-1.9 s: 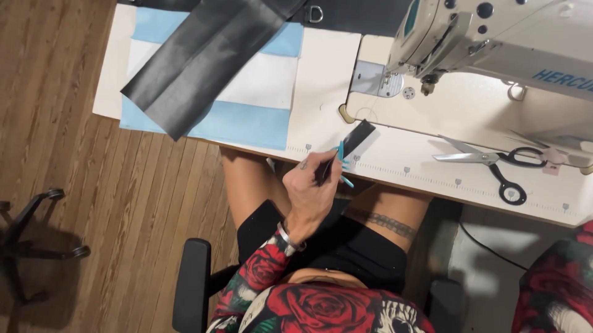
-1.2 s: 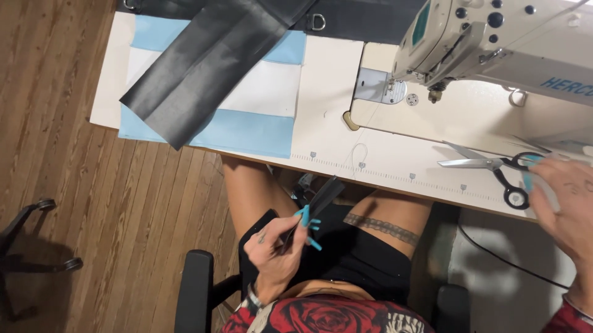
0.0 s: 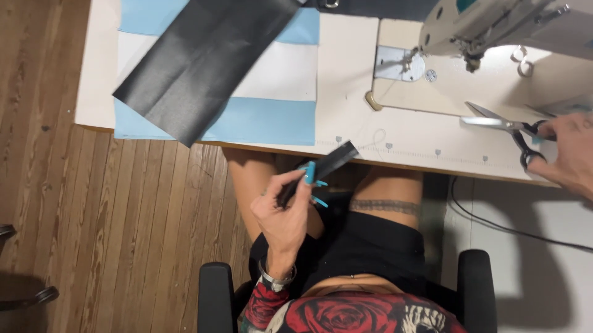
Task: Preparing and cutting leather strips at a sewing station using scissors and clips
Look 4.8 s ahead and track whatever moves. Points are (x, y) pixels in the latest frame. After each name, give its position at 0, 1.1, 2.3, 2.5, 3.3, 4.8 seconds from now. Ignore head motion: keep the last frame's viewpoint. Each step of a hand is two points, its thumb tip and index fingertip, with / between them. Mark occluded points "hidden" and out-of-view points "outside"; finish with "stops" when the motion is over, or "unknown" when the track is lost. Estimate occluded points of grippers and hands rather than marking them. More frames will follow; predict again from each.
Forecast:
black-handled scissors: (514, 127) hidden (387, 145) (389, 148) (445, 198) (396, 113)
small black leather strip: (329, 163) (319, 129) (334, 129) (331, 131) (358, 143) (322, 164)
left hand: (307, 177)/(303, 171) (298, 148)/(293, 142) (313, 149)/(308, 143) (307, 147)/(300, 142) (350, 173)/(350, 161) (321, 175)/(308, 155)

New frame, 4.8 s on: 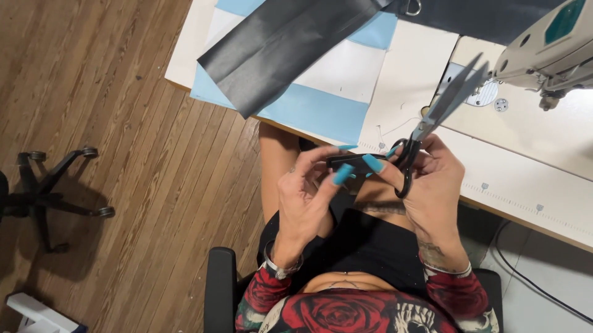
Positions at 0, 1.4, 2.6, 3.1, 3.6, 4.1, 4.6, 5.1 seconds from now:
black-handled scissors: (424, 128) (426, 143) (346, 202) (357, 194) (369, 197) (393, 222) (550, 230) (437, 182)
small black leather strip: (350, 160) (359, 171) (308, 150) (327, 162) (339, 164) (142, 134) (311, 126) (370, 114)
left hand: (344, 169)/(339, 148) (338, 179)/(341, 169) (292, 156)/(293, 148) (310, 166)/(313, 158) (322, 168)/(325, 161) (175, 158)/(162, 151) (299, 145)/(296, 139) (355, 120)/(353, 115)
right hand: (373, 162)/(407, 149) (375, 167)/(408, 154) (370, 238)/(336, 221) (380, 231)/(344, 219) (390, 236)/(352, 219) (390, 262)/(406, 242) (499, 246)/(500, 252) (441, 216)/(419, 204)

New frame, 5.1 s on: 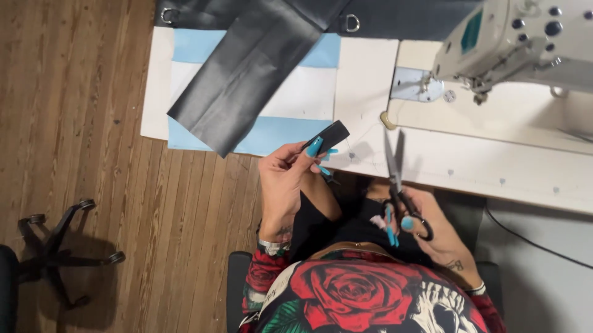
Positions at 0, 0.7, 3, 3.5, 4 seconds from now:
black-handled scissors: (397, 189) (371, 180) hidden hidden (525, 142)
small black leather strip: (328, 138) (340, 135) (147, 176) (223, 149) (314, 125)
left hand: (316, 147)/(314, 141) (328, 132)/(327, 128) (140, 190)/(138, 190) (204, 163)/(203, 158) (290, 144)/(290, 134)
right hand: (403, 221)/(388, 208) (392, 192)/(368, 189) unknown

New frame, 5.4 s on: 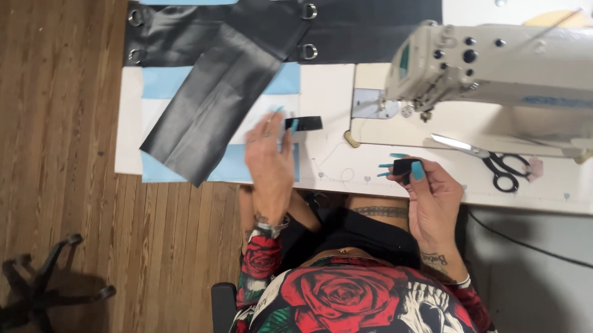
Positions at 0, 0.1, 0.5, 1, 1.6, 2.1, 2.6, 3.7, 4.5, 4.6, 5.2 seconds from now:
small black leather strip: (404, 167) (407, 175) (520, 197) (530, 224) (498, 206) (471, 185) (466, 182) (448, 176) (439, 174) stops
metal D-ring: hidden hidden hidden hidden (534, 210) (505, 193) (475, 180) (459, 174) (428, 168) (427, 167) (429, 174)
left hand: (290, 132)/(283, 113) (290, 135)/(288, 117) (457, 157)/(485, 143) (501, 115)/(500, 109) (520, 213)/(533, 206) (484, 203)/(506, 190) (452, 188)/(479, 175) (453, 185)/(453, 166) (425, 167)/(415, 151) (422, 166)/(414, 151) (426, 168)/(418, 153)
right hand: (415, 168)/(409, 158) (417, 174)/(413, 166) (535, 210)/(517, 194) (548, 238)/(524, 217) (514, 214)/(496, 203) (485, 190)/(467, 185) (482, 184)/(468, 183) (460, 177)/(449, 170) (453, 175)/(446, 170) (457, 174)/(451, 170) (455, 175)/(449, 176)

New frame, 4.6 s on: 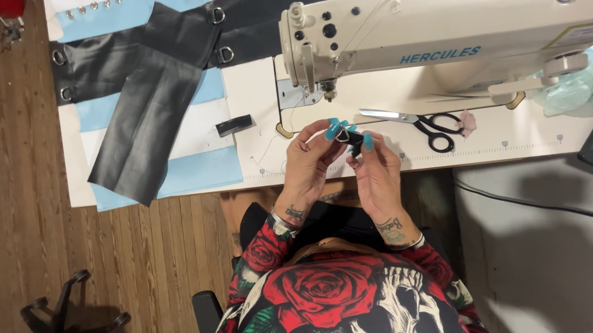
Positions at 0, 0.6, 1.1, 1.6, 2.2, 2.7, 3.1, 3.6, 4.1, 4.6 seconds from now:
small black leather strip: (354, 140) (358, 143) (352, 147) (349, 147) (355, 148) (364, 147) (360, 149) (359, 145) (348, 136) (330, 153)
metal D-ring: (343, 136) (345, 142) (346, 145) (345, 148) (351, 149) (359, 145) (354, 149) (357, 153) hidden hidden
left hand: (334, 136)/(329, 123) (338, 137)/(332, 124) (343, 136)/(340, 122) (327, 134)/(346, 124) (361, 160)/(366, 134) (361, 162)/(365, 129) (360, 170)/(362, 134) (364, 167)/(362, 121) (350, 161)/(322, 117) (327, 160)/(325, 152)
right hand: (367, 137)/(361, 134) (371, 138)/(366, 140) (363, 144)/(356, 147) (361, 140)/(352, 140) (366, 147)/(362, 149) (373, 141)/(356, 138) (373, 141)/(364, 149) (371, 144)/(364, 149) (360, 134)/(343, 158) (342, 149)/(332, 153)

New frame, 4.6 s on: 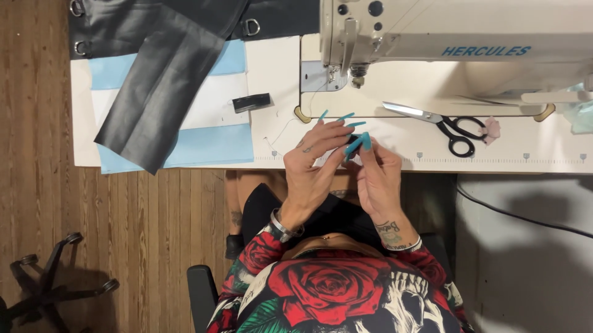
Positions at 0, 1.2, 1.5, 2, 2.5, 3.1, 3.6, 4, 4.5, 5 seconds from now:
small black leather strip: (353, 142) (277, 128) (287, 133) (322, 142) (334, 143) (340, 139) (343, 131) (343, 127) (344, 133) (346, 133)
metal D-ring: hidden hidden hidden (357, 126) (350, 142) (358, 136) (368, 120) (367, 121) (352, 146) (357, 136)
left hand: (352, 149)/(351, 140) (272, 128)/(279, 124) (283, 130)/(290, 126) (327, 153)/(319, 141) (333, 150)/(326, 137) (344, 146)/(337, 135) (346, 133)/(340, 130) (346, 129)/(341, 126) (343, 132)/(342, 128) (337, 144)/(343, 128)
right hand: (365, 140)/(353, 143) (434, 54)/(439, 77) (432, 49)/(429, 58) (356, 129)/(368, 127) (354, 140)/(362, 135) (365, 132)/(372, 131) (377, 121)/(388, 112) (371, 127)/(379, 116) (356, 145)/(364, 139) (357, 139)/(366, 133)

